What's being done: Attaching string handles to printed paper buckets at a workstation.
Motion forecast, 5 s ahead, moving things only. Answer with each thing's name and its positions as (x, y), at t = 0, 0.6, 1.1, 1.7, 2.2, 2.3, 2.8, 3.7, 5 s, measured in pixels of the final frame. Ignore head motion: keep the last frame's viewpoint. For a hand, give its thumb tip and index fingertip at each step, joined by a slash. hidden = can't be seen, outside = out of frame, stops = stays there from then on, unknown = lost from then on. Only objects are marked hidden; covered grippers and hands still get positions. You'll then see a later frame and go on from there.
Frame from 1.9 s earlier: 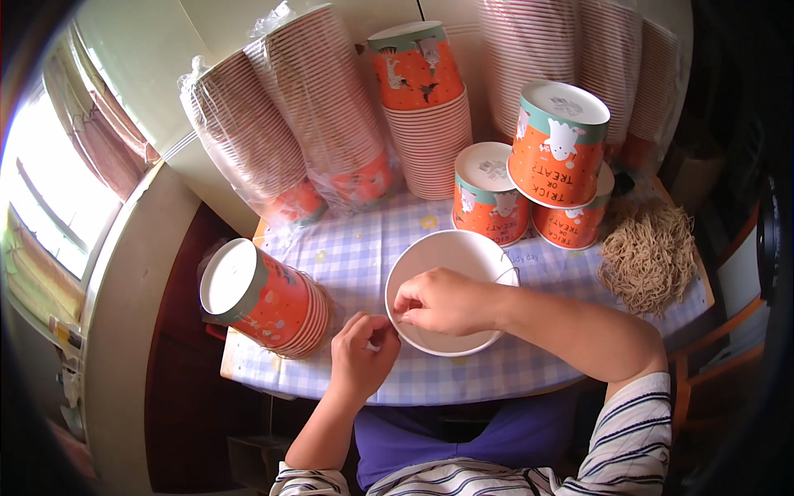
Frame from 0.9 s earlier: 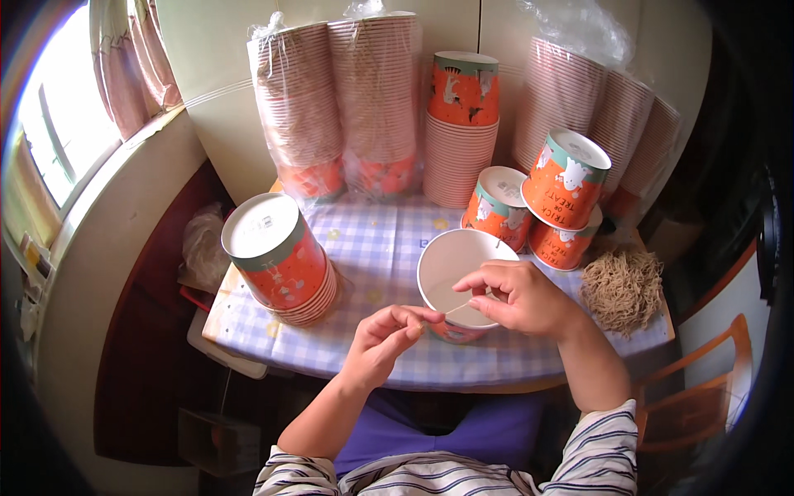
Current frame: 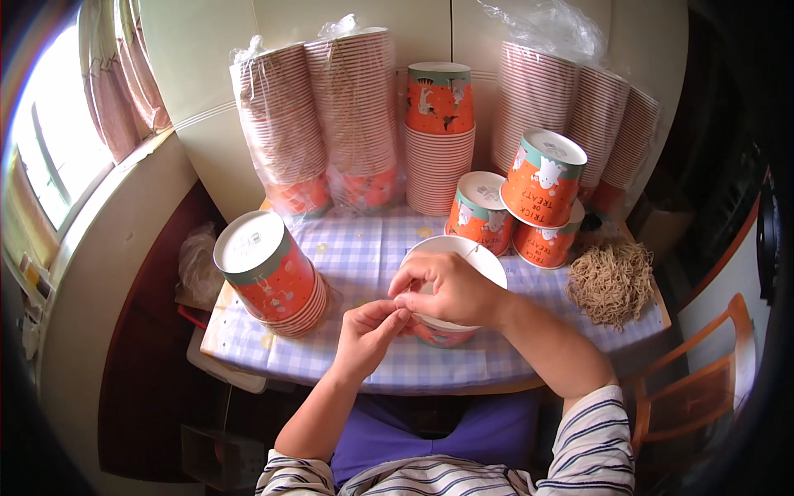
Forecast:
orange printed paper bucket: (452, 291) (450, 290) (449, 290) (449, 290) (450, 289) (451, 289) (442, 284) (430, 275) (430, 274)
tan string handle: (411, 305) (403, 308) (419, 296) (415, 301) (435, 308) (437, 308) (437, 298) (417, 292) (419, 290)
left hand: (403, 313)/(412, 310) (395, 317)/(402, 312) (400, 321)/(404, 313) (400, 322)/(406, 314) (406, 343)/(403, 335) (409, 347)/(406, 340) stops
right hand: (406, 300)/(402, 293) (416, 321)/(411, 313) (438, 316)/(439, 306) (426, 320)/(425, 312) (428, 354)/(426, 345) (430, 355)/(431, 345) (430, 344)/(429, 333) (427, 336)/(418, 335) (427, 330)/(420, 330)

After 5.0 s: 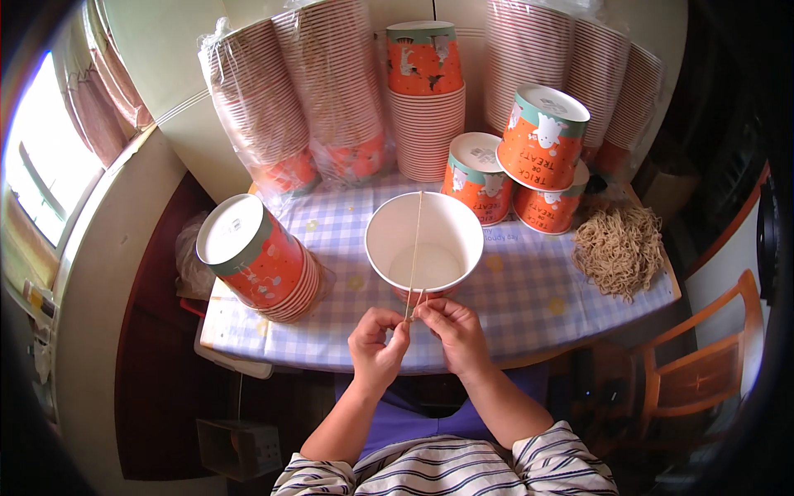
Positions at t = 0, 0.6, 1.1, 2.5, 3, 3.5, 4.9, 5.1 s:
tan string handle: (413, 265) (411, 263) (412, 263) (410, 264) (411, 263) (407, 267) (383, 273) (384, 273)
left hand: (405, 324)/(401, 323) (418, 319)/(412, 304) (410, 317)/(407, 313) (408, 319)/(406, 318) (402, 311)/(397, 311) (407, 326)/(404, 327) (417, 318)/(420, 304) (418, 319)/(420, 308)
right hand: (424, 309)/(416, 308) (425, 308)/(419, 307) (431, 303)/(426, 302) (424, 306)/(427, 305) (421, 315)/(421, 314) (415, 322)/(413, 321) (433, 300)/(427, 298) (433, 301)/(427, 298)

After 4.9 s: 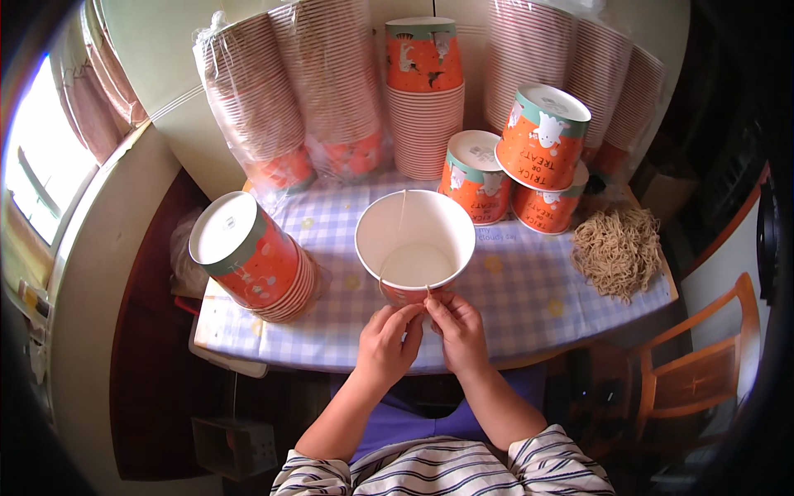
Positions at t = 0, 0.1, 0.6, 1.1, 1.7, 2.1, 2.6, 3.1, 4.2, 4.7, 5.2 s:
orange printed paper bucket: (416, 246) (417, 246) (416, 246) (415, 246) (414, 244) (415, 242) (412, 241) (409, 241) (411, 235) (411, 235) (393, 243)
tan string handle: (381, 273) (382, 273) (382, 273) (390, 275) (395, 272) (393, 279) (395, 261) (419, 288) hidden hidden hidden
left hand: (415, 318)/(418, 304) (416, 319)/(418, 309) (415, 319)/(418, 313) (417, 326)/(424, 321) (419, 326)/(425, 323) (414, 326)/(421, 315) (376, 287)/(380, 256) (388, 291)/(393, 273) (423, 287)/(421, 278) (422, 285)/(419, 280) (332, 279)/(343, 257)
right hand: (432, 300)/(425, 298) (432, 301)/(425, 298) (425, 308)/(425, 302) (431, 291)/(428, 294) (432, 286)/(430, 288) (460, 277)/(460, 279) (414, 256)/(407, 257) (482, 274)/(475, 261) (430, 292)/(436, 288) (430, 293)/(435, 290) (475, 270)/(480, 267)

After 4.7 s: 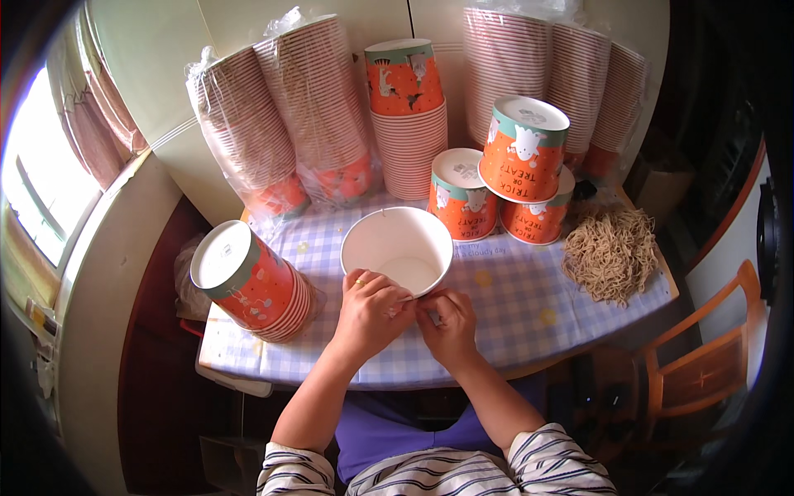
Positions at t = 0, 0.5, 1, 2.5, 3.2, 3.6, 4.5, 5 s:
orange printed paper bucket: (397, 255) (380, 264) (378, 261) (388, 238) (389, 237) (390, 237) (388, 242) (390, 231)
tan string handle: hidden hidden hidden (424, 262) hidden hidden hidden (356, 256)
left hand: (409, 304)/(405, 298) (323, 301)/(332, 280) (412, 300)/(412, 287) (426, 271)/(421, 259) (429, 269)/(434, 241) (423, 265)/(432, 240) (384, 278)/(380, 270) (369, 284)/(366, 276)
right hand: (419, 310)/(423, 308) (460, 286)/(465, 282) (438, 246)/(436, 242) (426, 275)/(428, 271) (425, 275)/(424, 270) (425, 275)/(423, 268) (428, 300)/(443, 293) (430, 278)/(435, 268)

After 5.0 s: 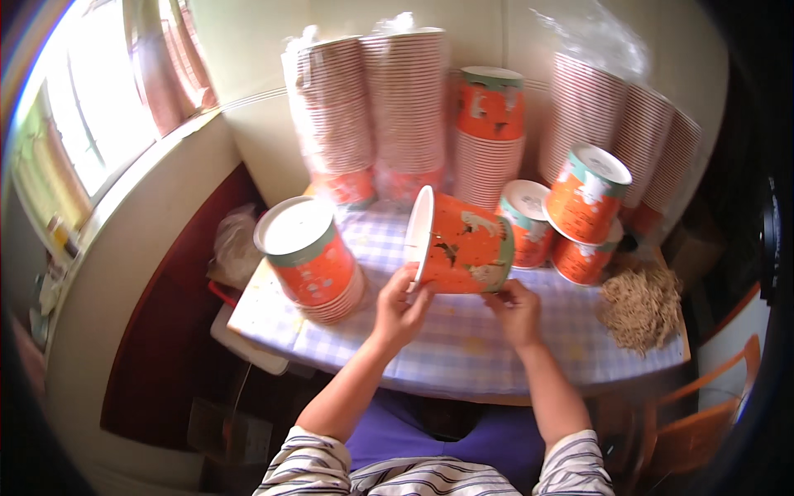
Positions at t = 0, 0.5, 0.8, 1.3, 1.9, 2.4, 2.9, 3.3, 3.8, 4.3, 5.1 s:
orange printed paper bucket: (459, 243) (313, 194) (296, 229) (298, 246) (302, 249) stops
tan string handle: (426, 258) (316, 245) (300, 275) (298, 299) (298, 302) (300, 300) hidden hidden hidden hidden hidden
orange printed paper bucket: (587, 195) (587, 195) (587, 195) (587, 195) (587, 195) (587, 195) (587, 195) (590, 197) (593, 182) (521, 285) (518, 298)
left hand: (433, 286)/(433, 278) (448, 302)/(437, 280) (461, 311)/(459, 305) (464, 312)/(462, 308) (464, 312)/(462, 309) (464, 314)/(461, 309) (455, 316)/(455, 311) (465, 284)/(467, 279) (463, 283)/(464, 278) (450, 272)/(449, 261) (415, 366)/(402, 323)
right hand: (485, 294)/(491, 286) (393, 195)/(389, 190) (336, 210)/(338, 211) (338, 218)/(337, 221) (339, 228)/(338, 232) (350, 232)/(338, 223) (485, 307)/(488, 293) (601, 215)/(617, 192) (619, 223)/(635, 213) (558, 294)/(543, 285) (559, 299)/(545, 291)

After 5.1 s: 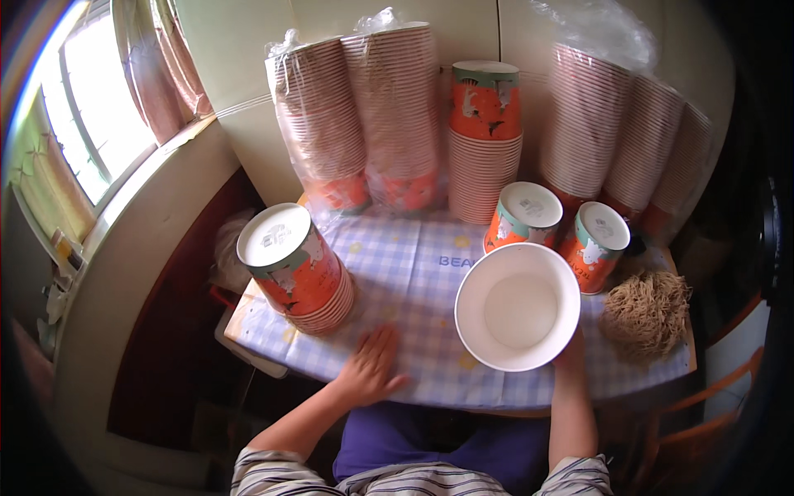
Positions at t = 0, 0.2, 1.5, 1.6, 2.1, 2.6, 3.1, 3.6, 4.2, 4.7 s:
orange printed paper bucket: (517, 306) (529, 307) (516, 307) (513, 308) (514, 312) (506, 312) (502, 298) (512, 302) stops
left hand: (407, 375)/(395, 333) (350, 443)/(344, 417) (362, 361)/(349, 337) (367, 355)/(350, 332) (363, 400)/(357, 375) (355, 418)/(359, 408) (431, 280)/(429, 272) (451, 269)/(456, 271) (461, 272)/(459, 277) (462, 271)/(460, 278)
right hand: (561, 309)/(546, 299) (562, 311)/(551, 301) (559, 310)/(546, 298) (559, 309)/(544, 299) (558, 314)/(547, 304) (551, 313)/(537, 305) (551, 311)/(542, 320) (578, 307)/(575, 309) (618, 305)/(613, 302) (643, 266)/(645, 268)

